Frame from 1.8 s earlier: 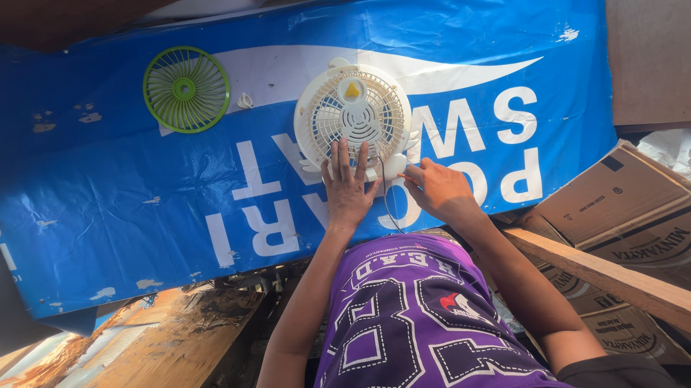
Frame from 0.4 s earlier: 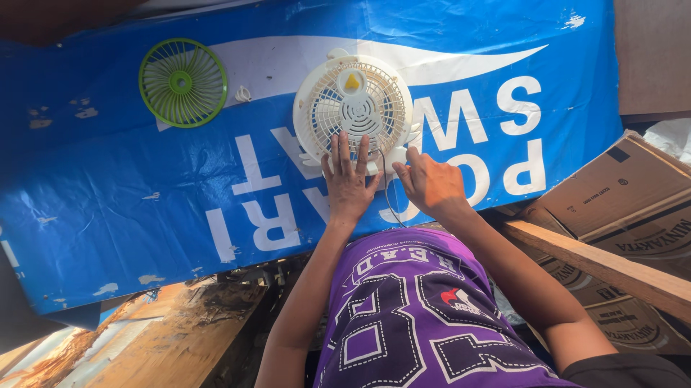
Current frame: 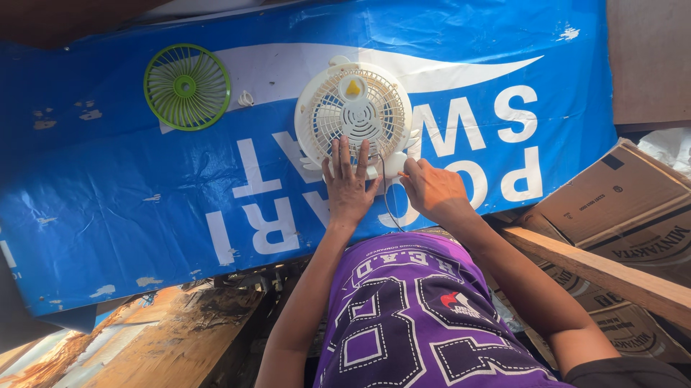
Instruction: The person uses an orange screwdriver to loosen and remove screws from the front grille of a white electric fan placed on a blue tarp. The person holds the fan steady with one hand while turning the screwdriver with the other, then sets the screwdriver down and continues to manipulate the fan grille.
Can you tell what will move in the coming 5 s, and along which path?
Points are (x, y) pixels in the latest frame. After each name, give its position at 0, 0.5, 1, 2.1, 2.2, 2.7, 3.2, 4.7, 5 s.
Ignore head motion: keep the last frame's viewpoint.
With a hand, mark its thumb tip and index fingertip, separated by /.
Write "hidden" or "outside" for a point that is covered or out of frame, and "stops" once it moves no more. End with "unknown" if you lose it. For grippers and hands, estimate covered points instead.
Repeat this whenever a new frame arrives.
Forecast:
orange screwdriver: (404, 175) (406, 173) (407, 171) (409, 173) (409, 173) (426, 165) (417, 164) (410, 174) (405, 174)
right hand: (401, 177)/(411, 171) (400, 171)/(411, 169) (397, 176)/(413, 171) (403, 176)/(414, 174) (406, 179)/(412, 172) (435, 169)/(435, 163) (420, 170)/(424, 166) (408, 182)/(416, 175) (417, 186)/(409, 176)

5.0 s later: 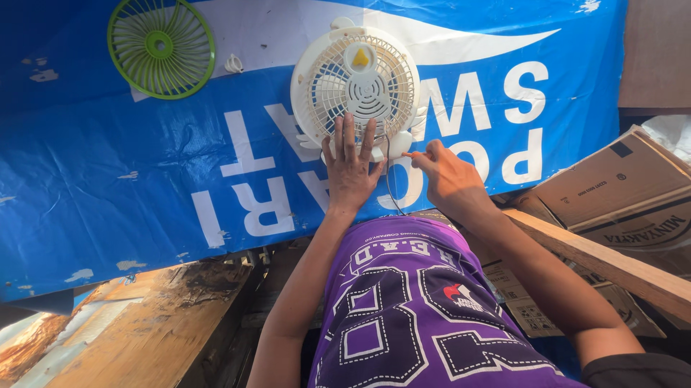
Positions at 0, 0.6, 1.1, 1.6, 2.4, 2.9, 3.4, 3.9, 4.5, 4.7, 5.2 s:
right hand: (422, 169)/(415, 157) (414, 159)/(423, 156) (414, 155)/(425, 144) (417, 164)/(425, 155) (419, 164)/(417, 145) (423, 168)/(421, 150) (419, 164)/(423, 150) (416, 164)/(420, 146) (415, 155)/(420, 143) (413, 160)/(414, 150) (411, 159)/(415, 146)

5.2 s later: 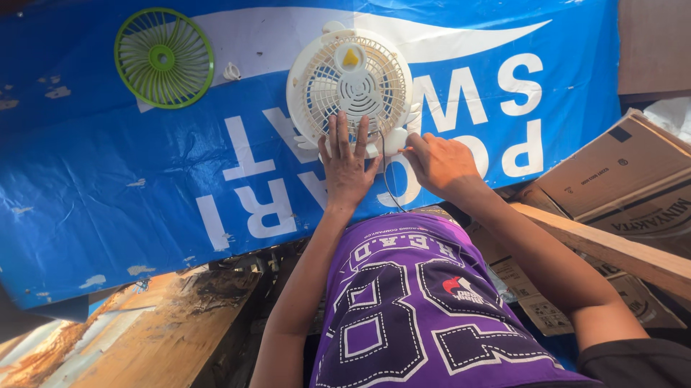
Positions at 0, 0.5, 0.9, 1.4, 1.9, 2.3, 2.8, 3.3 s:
orange screwdriver: (407, 150) (430, 153) (441, 148) (421, 143) (411, 140) (414, 149) stops
right hand: (407, 157)/(411, 144) (437, 157)/(440, 144) (446, 155)/(453, 145) (420, 154)/(426, 146) (409, 148)/(416, 142) (411, 161)/(415, 149) (411, 154)/(416, 145) (407, 153)/(415, 150)

